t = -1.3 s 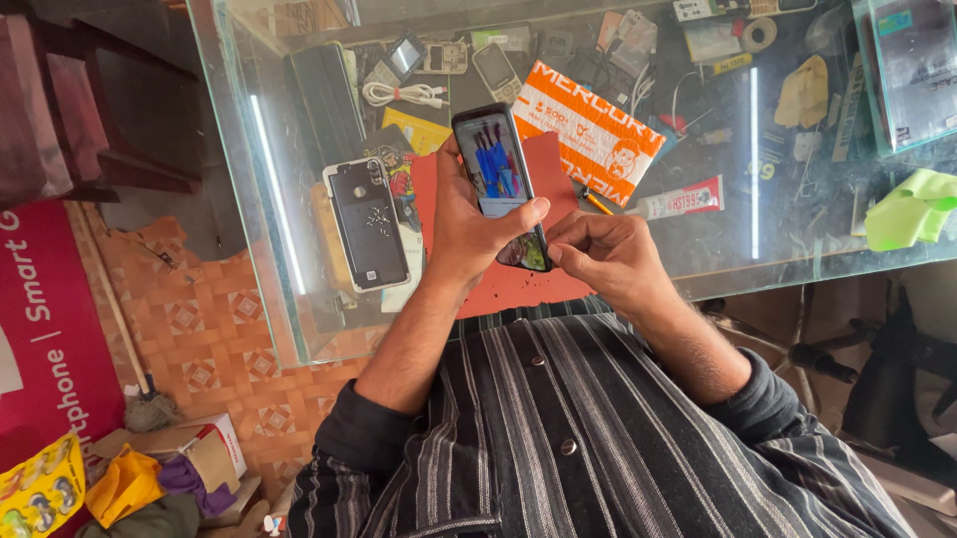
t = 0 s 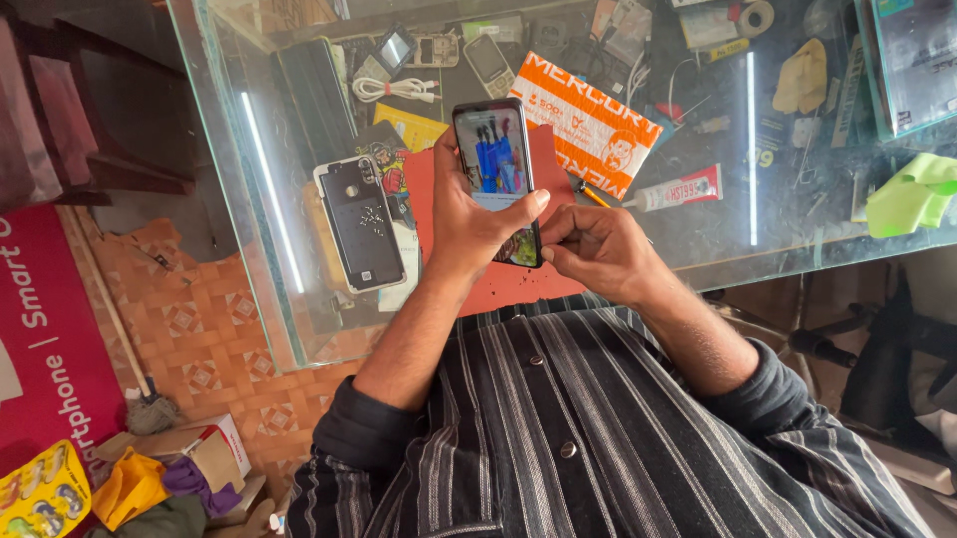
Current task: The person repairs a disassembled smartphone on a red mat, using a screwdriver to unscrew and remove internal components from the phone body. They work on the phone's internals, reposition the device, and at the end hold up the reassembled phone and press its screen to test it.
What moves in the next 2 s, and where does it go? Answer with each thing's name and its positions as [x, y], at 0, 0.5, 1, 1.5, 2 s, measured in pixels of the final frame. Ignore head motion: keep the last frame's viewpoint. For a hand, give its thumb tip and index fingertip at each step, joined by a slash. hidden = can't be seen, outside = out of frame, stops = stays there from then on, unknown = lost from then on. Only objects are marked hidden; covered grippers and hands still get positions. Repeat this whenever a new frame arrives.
black smartphone: [498, 182] [502, 182] [506, 195] [535, 214] [624, 251]
left hand: [543, 193]/[483, 126] [548, 196]/[487, 124] [542, 202]/[491, 143] [556, 210]/[580, 165] [644, 257]/[664, 207]
right hand: [549, 255]/[542, 245] [552, 251]/[548, 246] [553, 256]/[543, 252] [620, 288]/[603, 268] [838, 279]/[839, 268]

